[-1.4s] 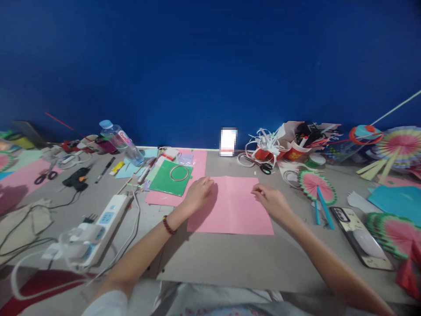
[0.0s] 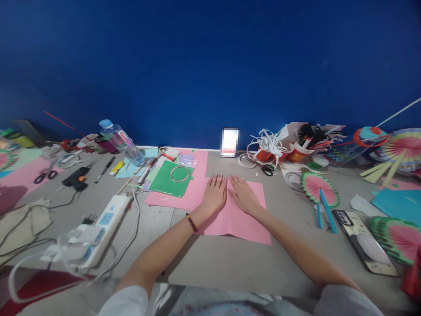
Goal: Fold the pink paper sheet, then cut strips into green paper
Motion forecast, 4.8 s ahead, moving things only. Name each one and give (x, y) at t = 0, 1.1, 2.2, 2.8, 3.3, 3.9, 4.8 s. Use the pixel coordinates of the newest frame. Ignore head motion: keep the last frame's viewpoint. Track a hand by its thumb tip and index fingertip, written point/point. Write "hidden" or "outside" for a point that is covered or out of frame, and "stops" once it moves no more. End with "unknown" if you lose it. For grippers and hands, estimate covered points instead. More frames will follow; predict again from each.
pink paper sheet: (231, 209) (231, 204) (232, 202) (253, 203) (252, 202) (265, 206) (268, 210)
pink paper half sheet: hidden hidden hidden (211, 199) (213, 196) (215, 197) (207, 250)
left hand: (225, 189)/(227, 179) (226, 192)/(225, 180) (227, 202)/(228, 188) (227, 203)/(226, 188) (228, 209)/(229, 192) (232, 212)/(230, 195) (201, 289)/(221, 272)
right hand: (230, 190)/(229, 178) (233, 191)/(233, 178) (235, 202)/(236, 186) (238, 202)/(241, 187) (237, 214)/(239, 196) (252, 219)/(252, 201) (289, 282)/(276, 283)

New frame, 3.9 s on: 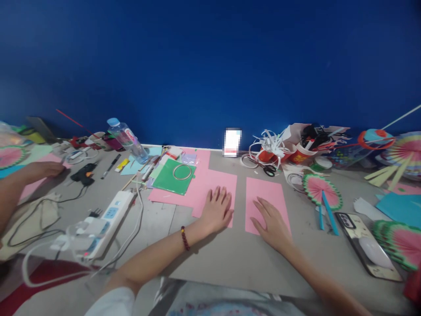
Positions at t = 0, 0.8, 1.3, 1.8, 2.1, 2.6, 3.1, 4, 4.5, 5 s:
pink paper half sheet: (216, 196) (207, 246) (197, 217) (198, 211) (198, 208) (209, 187) (207, 187) (202, 182) (194, 186) (197, 190)
green paper in clear packet: (174, 176) (174, 176) (174, 176) (174, 176) (174, 176) (172, 174) (167, 173) (165, 172) (172, 174) (181, 177)
left hand: (232, 210)/(231, 194) (201, 283)/(220, 267) (170, 212)/(170, 211) (180, 209)/(178, 195) (184, 205)/(182, 196) (184, 182)/(186, 178) (187, 176)/(191, 170) (182, 173)/(189, 169) (192, 177)/(198, 168) (166, 167)/(164, 163)
right hand: (252, 218)/(252, 201) (285, 275)/(272, 274) unknown

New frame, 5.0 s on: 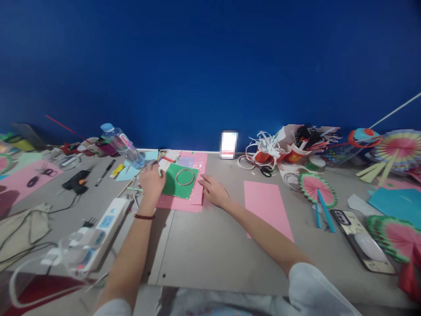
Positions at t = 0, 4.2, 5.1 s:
pink paper half sheet: (196, 193) (186, 198) (186, 198)
green paper in clear packet: (179, 181) (180, 181) (190, 174)
thin tape ring: (185, 177) (185, 177) (193, 172)
left hand: (163, 172)/(161, 167) (174, 186)/(166, 180) (167, 179)/(167, 171)

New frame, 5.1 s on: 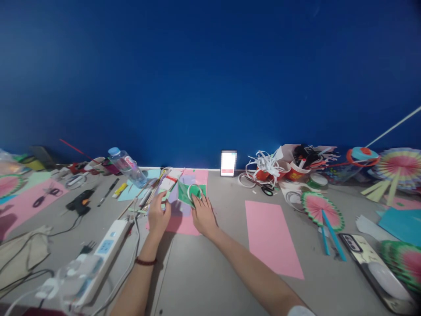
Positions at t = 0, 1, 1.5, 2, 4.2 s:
light green paper strip: (164, 195) (166, 194) (168, 192) (167, 191) (212, 208)
dark green paper strip: hidden (170, 196) hidden hidden (210, 206)
green paper in clear packet: (191, 194) (191, 191) (193, 191) (192, 192) (176, 206)
thin tape ring: (195, 192) (195, 191) (195, 192) (196, 192) (179, 206)
left hand: (169, 201)/(169, 192) (167, 202)/(164, 195) (168, 198)/(168, 199) (166, 198)/(169, 196) (205, 205)/(205, 200)
right hand: (193, 209)/(192, 195) (193, 207)/(191, 198) (194, 206)/(192, 199) (194, 206)/(192, 199) (220, 220)/(214, 210)

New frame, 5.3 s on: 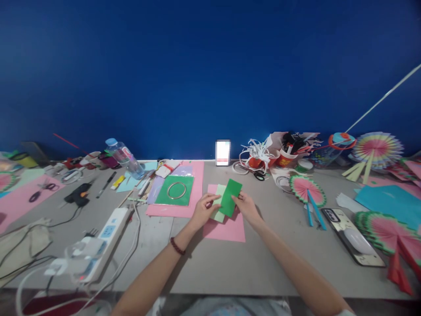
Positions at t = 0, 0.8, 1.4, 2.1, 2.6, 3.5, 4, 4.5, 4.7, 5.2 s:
light green paper strip: (220, 203) (211, 197) (220, 209) (216, 197) (206, 190) stops
black scissors: (258, 175) (258, 175) (258, 175) (248, 188) (230, 208) stops
left hand: (220, 204)/(221, 196) (209, 197)/(211, 191) (221, 208)/(214, 187) (216, 197)/(213, 204) (206, 191)/(205, 195) stops
right hand: (231, 196)/(230, 195) (233, 205)/(230, 196) (262, 177)/(257, 174) (245, 188)/(248, 185) (223, 211)/(227, 215) (220, 220)/(231, 219) stops

